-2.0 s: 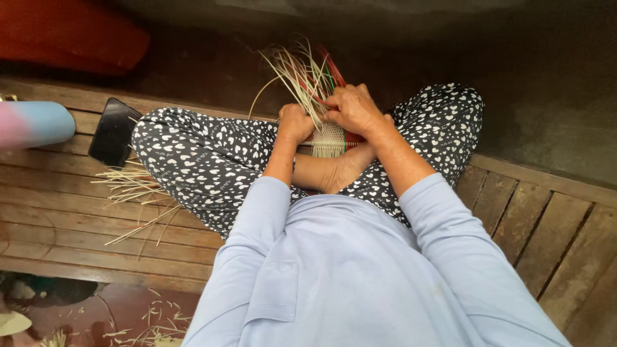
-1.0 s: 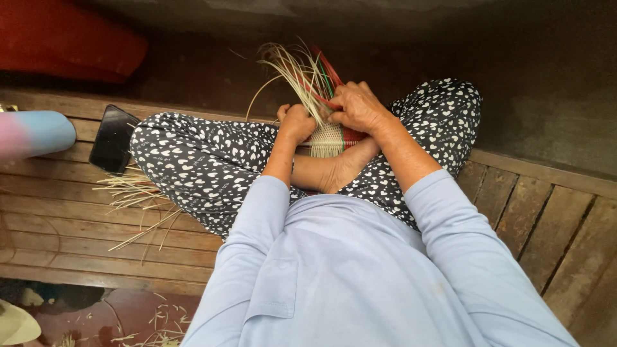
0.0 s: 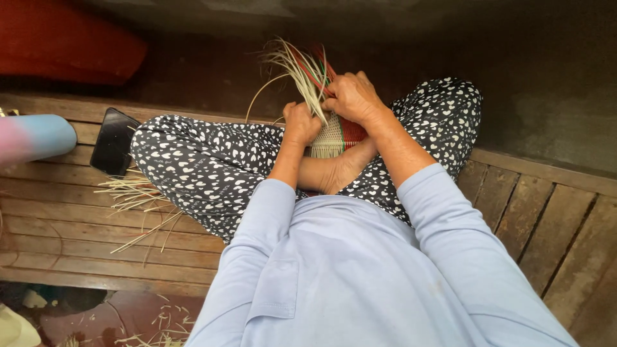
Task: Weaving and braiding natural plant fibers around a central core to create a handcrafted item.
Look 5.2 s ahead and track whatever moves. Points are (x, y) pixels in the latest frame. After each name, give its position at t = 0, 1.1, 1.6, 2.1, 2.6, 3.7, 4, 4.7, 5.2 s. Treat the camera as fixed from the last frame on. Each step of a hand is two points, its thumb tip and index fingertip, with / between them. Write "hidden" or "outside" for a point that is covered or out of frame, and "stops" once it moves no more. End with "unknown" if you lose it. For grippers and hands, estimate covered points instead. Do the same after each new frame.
left hand: (322, 112)/(321, 111) (319, 111)/(319, 111) (324, 117)/(317, 119) (316, 114)/(316, 115) (330, 109)/(325, 114) (328, 108)/(325, 111) (318, 112)/(317, 112) (329, 106)/(327, 110) (337, 108)/(330, 115)
right hand: (320, 104)/(335, 103) (329, 112)/(339, 110) (331, 113)/(342, 108) (327, 111)/(334, 108) (323, 103)/(334, 103) (336, 111)/(340, 105) (332, 113)/(336, 109) (335, 112)/(340, 105) (333, 103)/(338, 99)

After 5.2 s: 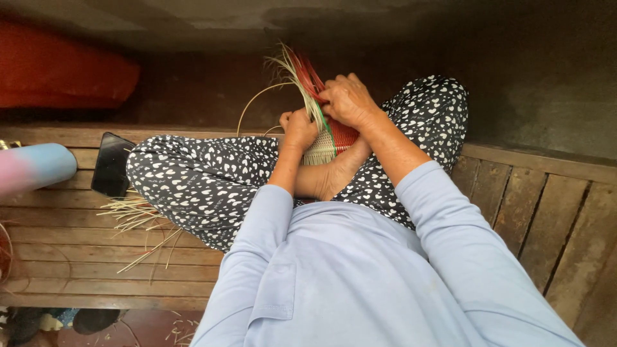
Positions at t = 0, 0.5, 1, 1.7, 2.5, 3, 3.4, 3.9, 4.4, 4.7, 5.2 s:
left hand: (326, 114)/(320, 121) (317, 112)/(310, 120) (324, 110)/(315, 115) (326, 112)/(322, 117) (325, 109)/(317, 113) (330, 108)/(326, 111) stops
right hand: (321, 109)/(326, 106) (328, 121)/(333, 117) (325, 105)/(329, 103) (325, 101)/(326, 100) (328, 104)/(332, 102) (329, 99)/(329, 98) (331, 106)/(331, 101) (329, 98)/(328, 99) (330, 99)/(334, 101) (333, 105)/(334, 105) (326, 95)/(331, 97)

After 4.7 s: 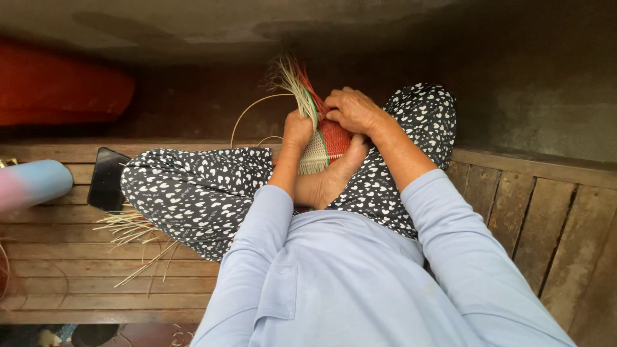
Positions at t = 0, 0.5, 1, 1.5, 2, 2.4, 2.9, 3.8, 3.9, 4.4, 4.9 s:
woven cream, red and green fiber piece: (321, 141) (322, 141) (322, 141) (322, 140) (322, 140) (321, 140) (304, 143) (305, 143) (303, 145) (313, 144) (316, 146)
left hand: (317, 114)/(317, 114) (323, 112)/(319, 116) (318, 112)/(318, 116) (324, 114)/(322, 113) (318, 110)/(318, 111) (316, 107)/(315, 112) (291, 84)/(269, 71) (282, 54)/(277, 47) (276, 51)/(268, 41) (199, 30)/(188, 28) (166, 90)/(138, 94)
right hand: (326, 114)/(327, 114) (318, 104)/(324, 106) (325, 106)/(327, 108) (319, 101)/(320, 103) (326, 107)/(322, 104) (323, 107)/(324, 105) (292, 132)/(299, 110) (338, 146)/(322, 141) (341, 148)/(323, 154) (446, 265)/(430, 274) (428, 160)/(425, 156)

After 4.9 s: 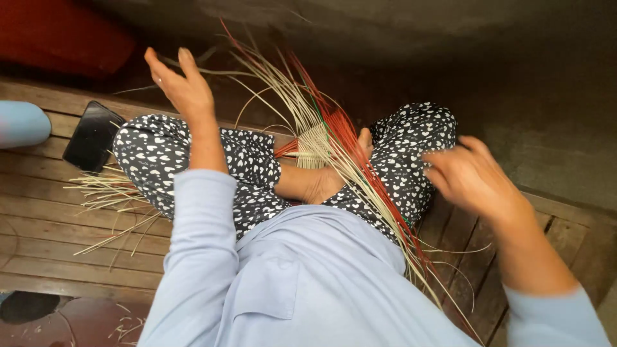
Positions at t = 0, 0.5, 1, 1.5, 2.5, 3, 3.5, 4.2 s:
long red fiber strip with pale tip: hidden (326, 102) (348, 92) hidden hidden hidden (351, 81) hidden
left hand: (181, 52)/(148, 49) (298, 100)/(309, 104) (355, 152)/(357, 138) (344, 104)/(351, 97) (337, 99)/(321, 101) (356, 91)/(351, 98) (351, 90)/(323, 99) (364, 92)/(361, 94)
right hand: (431, 172)/(427, 168) (333, 113)/(327, 108) (442, 65)/(432, 62) (337, 94)/(334, 97) (334, 106)/(329, 107) (344, 108)/(334, 98) (336, 99)/(331, 104) (341, 113)/(330, 102)

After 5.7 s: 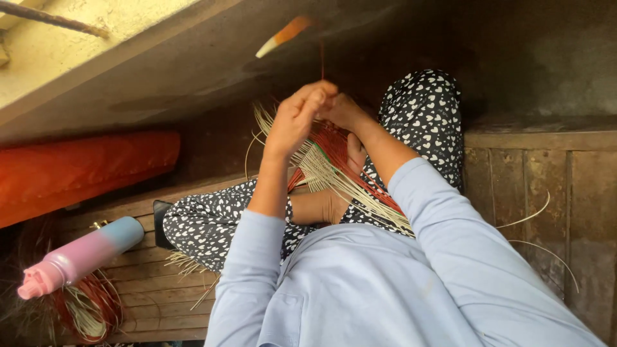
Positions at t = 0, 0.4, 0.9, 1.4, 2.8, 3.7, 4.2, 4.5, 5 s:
long red fiber strip with pale tip: (322, 72) (323, 76) (325, 81) (326, 85) (312, 121) (301, 156) (300, 157) (283, 155) (289, 155)
left hand: (322, 93)/(332, 86) (319, 102)/(307, 122) (314, 112)/(317, 113) (324, 102)/(311, 115) (314, 129)/(308, 130) (295, 169)/(298, 170) (293, 166)/(297, 165) (278, 152)/(282, 155) (282, 161)/(282, 156)
right hand: (314, 111)/(320, 111) (313, 118)/(317, 121) (316, 121)/(314, 120) (318, 108)/(319, 111) (318, 128)/(318, 126) (316, 117)/(316, 113) (316, 119)/(318, 120) stops

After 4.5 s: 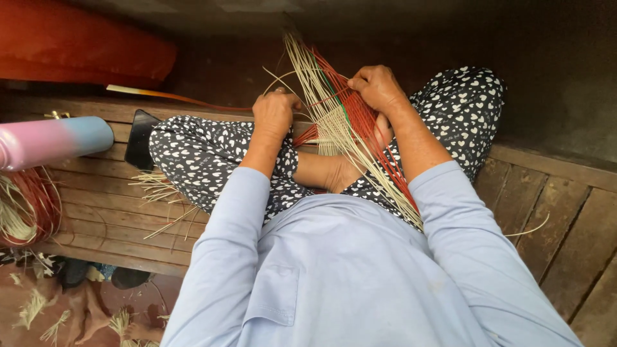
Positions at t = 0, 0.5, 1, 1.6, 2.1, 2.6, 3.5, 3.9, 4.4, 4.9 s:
woven cream, red and green fiber piece: (340, 122) (340, 121) (339, 121) (339, 116) (336, 120) (336, 118) (337, 118) (322, 119) (331, 119) (328, 127)
long red fiber strip with pale tip: (301, 108) (306, 110) (323, 109) (327, 97) (324, 104) (321, 107) (323, 107) hidden hidden hidden
left hand: (295, 103)/(299, 108) (295, 114)/(296, 109) (307, 177)/(302, 174) (173, 147)/(172, 142) (163, 165)/(163, 159) (311, 113)/(312, 112) (312, 104)/(309, 106) (304, 104)/(300, 106) (307, 105)/(306, 106) (305, 114)/(307, 115)
right hand: (349, 81)/(352, 85) (351, 80)/(352, 83) (351, 80)/(352, 84) (348, 74)/(347, 79) (348, 80)/(348, 82) (350, 81)/(347, 80) (363, 96)/(356, 78) (257, 113)/(251, 107) (315, 124)/(312, 89) (322, 119)/(325, 113)

